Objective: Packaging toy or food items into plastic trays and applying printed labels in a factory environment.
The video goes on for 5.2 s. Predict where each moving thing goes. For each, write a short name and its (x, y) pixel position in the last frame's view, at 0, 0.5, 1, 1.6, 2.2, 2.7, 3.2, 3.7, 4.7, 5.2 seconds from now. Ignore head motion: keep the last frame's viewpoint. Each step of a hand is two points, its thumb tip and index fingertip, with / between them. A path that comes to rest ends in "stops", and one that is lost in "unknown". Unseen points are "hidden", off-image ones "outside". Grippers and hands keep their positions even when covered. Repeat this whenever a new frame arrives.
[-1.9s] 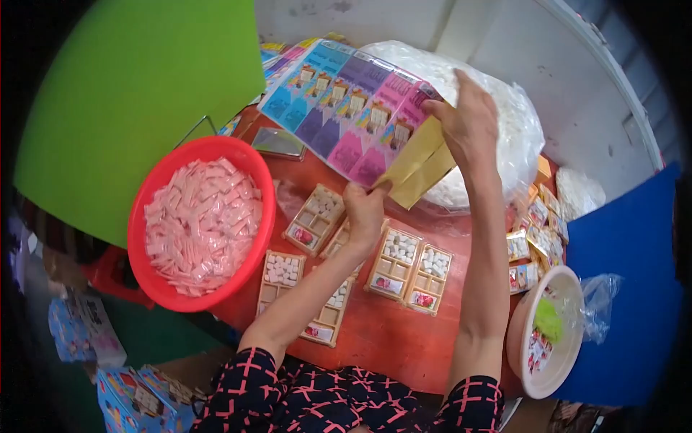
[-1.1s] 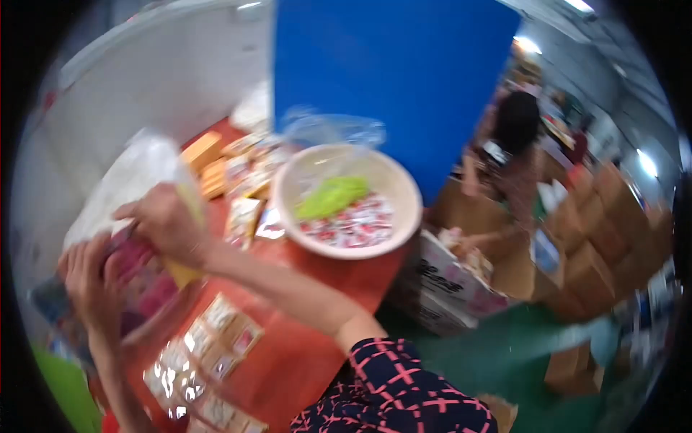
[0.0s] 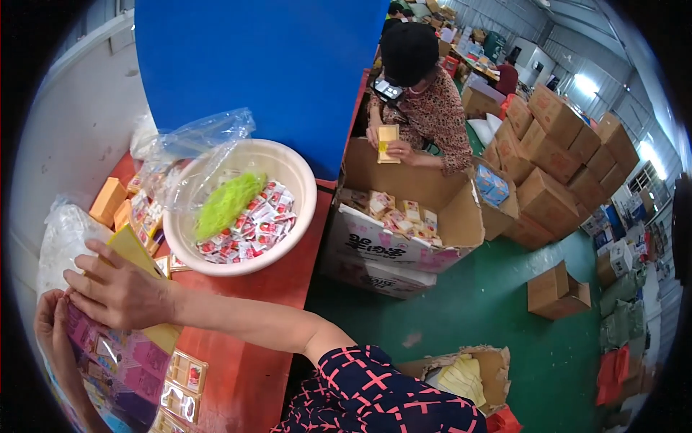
multicolored label sheet with yellow backing: (119, 346) hidden hidden outside stops
pink label strip: (132, 346) (166, 293) (243, 377) (235, 356) (244, 348) (252, 362) (231, 345) (240, 354) (241, 338) (235, 333)
beige plastic tray with white candies: (186, 371) (186, 371) (186, 371) (186, 371) (218, 345) (219, 346) (219, 346) (228, 353) (239, 344) (237, 340)
pink label strip: (121, 365) hidden hidden outside stops
right hand: (93, 310)/(82, 294) (213, 267)/(215, 266) (252, 316)/(254, 321) (240, 313)/(245, 313) (257, 302)/(261, 305) (258, 319)/(261, 320) (235, 320)/(250, 308) (239, 333)/(258, 322) (243, 330)/(264, 329) (241, 327)/(260, 328)

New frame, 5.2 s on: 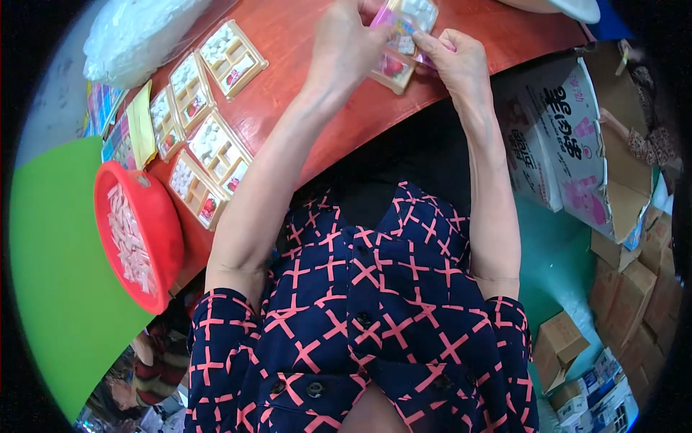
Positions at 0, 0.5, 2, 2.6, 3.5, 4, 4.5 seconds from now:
pink label strip: (402, 35) (407, 18) (416, 115) (388, 120) (340, 9) (505, 75) (475, 76)
beige plastic tray with white candies: (402, 39) (413, 26) (379, 132) (357, 132) (362, 11) (517, 71) (488, 65)
left hand: (391, 24)/(379, 16) (371, 1)/outside (366, 104)/(370, 108) (362, 106)/(353, 98) (335, 6)/outside (327, 150)/(302, 101) (308, 149)/(302, 108)
right hand: (414, 36)/(438, 58) (468, 30)/(483, 34) (395, 102)/(391, 90) (366, 102)/(361, 48) outside (526, 79)/(536, 57) (500, 76)/(511, 48)

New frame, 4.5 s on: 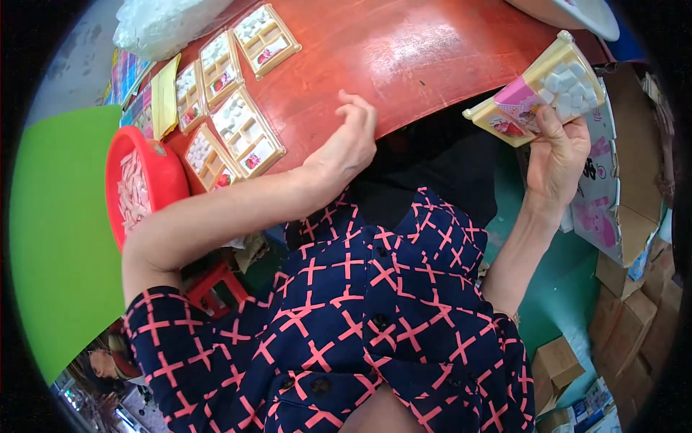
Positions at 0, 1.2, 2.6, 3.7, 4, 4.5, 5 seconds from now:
pink label strip: (520, 103) (521, 118) (528, 114) (491, 31) (457, 7) (404, 34) hidden
beige plastic tray with white candies: (536, 95) (535, 117) (540, 116) (521, 45) (483, 17) (432, 41) outside
left hand: (342, 147)/(343, 105) (371, 161)/(369, 119) (326, 135)/(321, 135) (264, 306)/(261, 304) (276, 271)/(274, 278) (383, 47)/(370, 40) (293, 100)/(268, 82)
right hand: (544, 107)/(557, 81) (535, 119)/(547, 97) (541, 116)/(550, 95) (510, 26)/(509, 5) outside (406, 26)/outside outside

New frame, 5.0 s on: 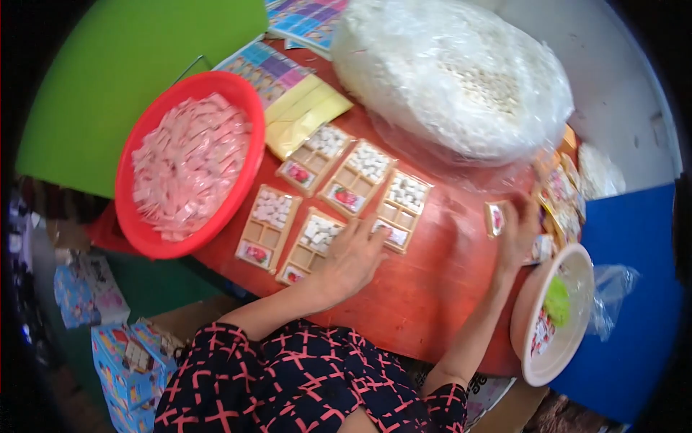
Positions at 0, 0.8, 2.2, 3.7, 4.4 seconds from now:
multicolored label sheet with yellow backing: (281, 93) (287, 88) (478, 151) (457, 228) (448, 250)
beige plastic tray with white candies: (551, 195) (564, 182) stops
pink label strip: (278, 88) (292, 85) (496, 169) (503, 239) (500, 251)
beige plastic tray with white candies: (402, 209) (467, 277) stops
left hand: (381, 253)/(384, 229) (360, 259)/(363, 236) (500, 104)/(522, 95) (526, 141)/(517, 140) (526, 150)/(513, 157)
right hand: (508, 201)/(518, 190) (335, 98)/(349, 83) (515, 129)/(542, 109) (538, 179)/(541, 150) (519, 190)/(535, 170)

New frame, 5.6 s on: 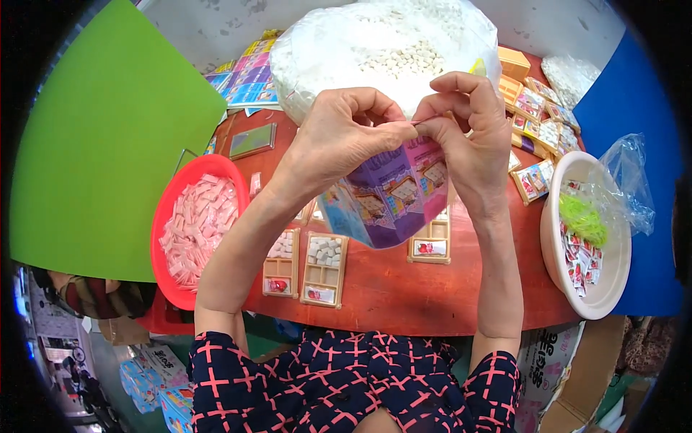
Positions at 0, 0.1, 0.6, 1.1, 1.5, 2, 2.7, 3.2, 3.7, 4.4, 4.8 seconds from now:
multicolored label sheet with yellow backing: (391, 189) (388, 192) (379, 181) (376, 200) (372, 215) (389, 194) (372, 207) (374, 176) (244, 107) (257, 117) (257, 117)
pink label strip: (431, 175) (428, 178) (416, 165) (415, 181) (423, 188) (420, 175) (421, 185) (417, 174) (496, 249) (485, 263) (467, 282)
beige plastic tray with white candies: (431, 235) (431, 235) (431, 235) (431, 235) (431, 235) (431, 235) (431, 235) (431, 235) (431, 235) (440, 232) (454, 252)
left hand: (404, 131)/(401, 128) (400, 130)/(402, 125) (391, 122)/(387, 115) (394, 131)/(389, 125) (385, 105)/(390, 110) (395, 139)/(394, 141) (395, 140)/(397, 133) (360, 121)/(356, 113) (214, 77)/(209, 70) (436, 267)/(451, 211) (433, 287)/(458, 227)
right hand: (428, 118)/(434, 88) (427, 120)/(433, 89) (423, 120)/(419, 91) (414, 131)/(417, 123) (423, 132)/(401, 109) (428, 125)/(432, 95) (426, 132)/(437, 100) (448, 133)/(453, 126) (555, 244)/(548, 235) (536, 272)/(533, 276) (523, 282)/(521, 285)

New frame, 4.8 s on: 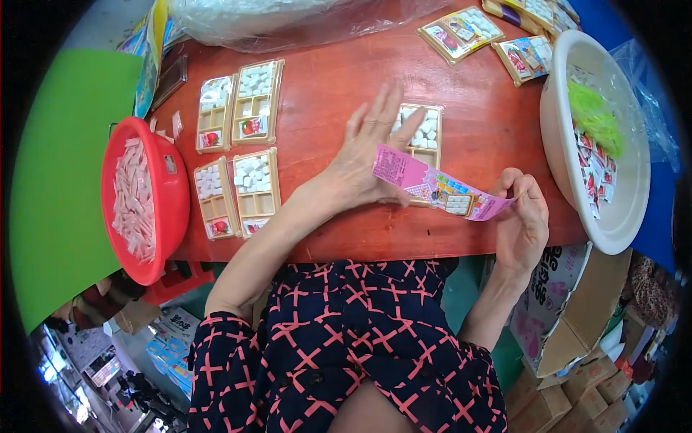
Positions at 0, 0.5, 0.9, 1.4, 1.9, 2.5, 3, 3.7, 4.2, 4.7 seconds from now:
pink label strip: (443, 191) (414, 208) (421, 163) (414, 171) (422, 248) (415, 257) (406, 267) (392, 184) (525, 23) outside
beige plastic tray with white candies: (417, 149) (409, 152) (409, 152) (408, 161) (430, 242) (439, 267) (390, 280) (382, 169) (527, 17) outside
left hand: (402, 196)/(422, 115) (392, 215)/(378, 170) (397, 158)/(380, 132) (388, 167)/(370, 131) (406, 238)/(401, 221) (405, 252)/(413, 243) (393, 263)/(397, 255) (377, 205)/(373, 183) (194, 83)/(182, 64) (184, 27)/(176, 23)
right hand: (524, 195)/(522, 197) (495, 203)/(494, 203) (461, 167)/(481, 163) (442, 172)/(473, 171) (438, 262)/(449, 282) (458, 283)/(478, 281) (398, 284)/(398, 274) (394, 189)/(391, 160) (515, 15)/(539, 2) outside

